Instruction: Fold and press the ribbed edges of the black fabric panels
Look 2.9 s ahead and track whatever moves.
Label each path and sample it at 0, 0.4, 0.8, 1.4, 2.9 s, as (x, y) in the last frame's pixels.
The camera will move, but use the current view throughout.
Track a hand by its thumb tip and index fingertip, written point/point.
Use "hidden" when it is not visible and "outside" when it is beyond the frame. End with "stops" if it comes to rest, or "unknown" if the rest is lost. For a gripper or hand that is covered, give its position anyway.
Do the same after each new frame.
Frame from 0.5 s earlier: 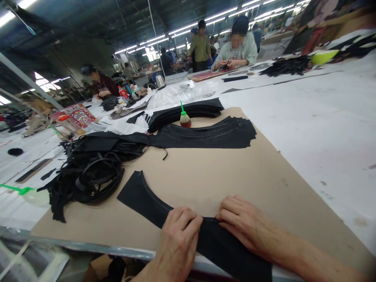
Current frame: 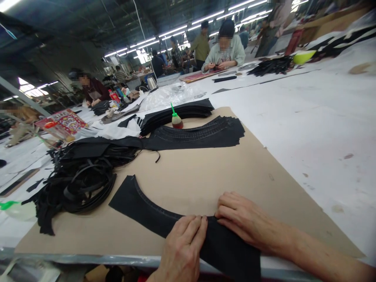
black curved fabric panel with ribbed edge: (167, 226) (168, 225) (173, 228) (175, 227) (179, 228)
left hand: (197, 238)/(209, 220) (204, 230)/(217, 213) (209, 238)/(221, 219) (212, 231)/(228, 216) (225, 231)/(237, 214)
right hand: (219, 219)/(222, 225) (226, 218)/(230, 226) (229, 219)/(232, 225) (240, 216)/(239, 221) (266, 219)/(237, 210)

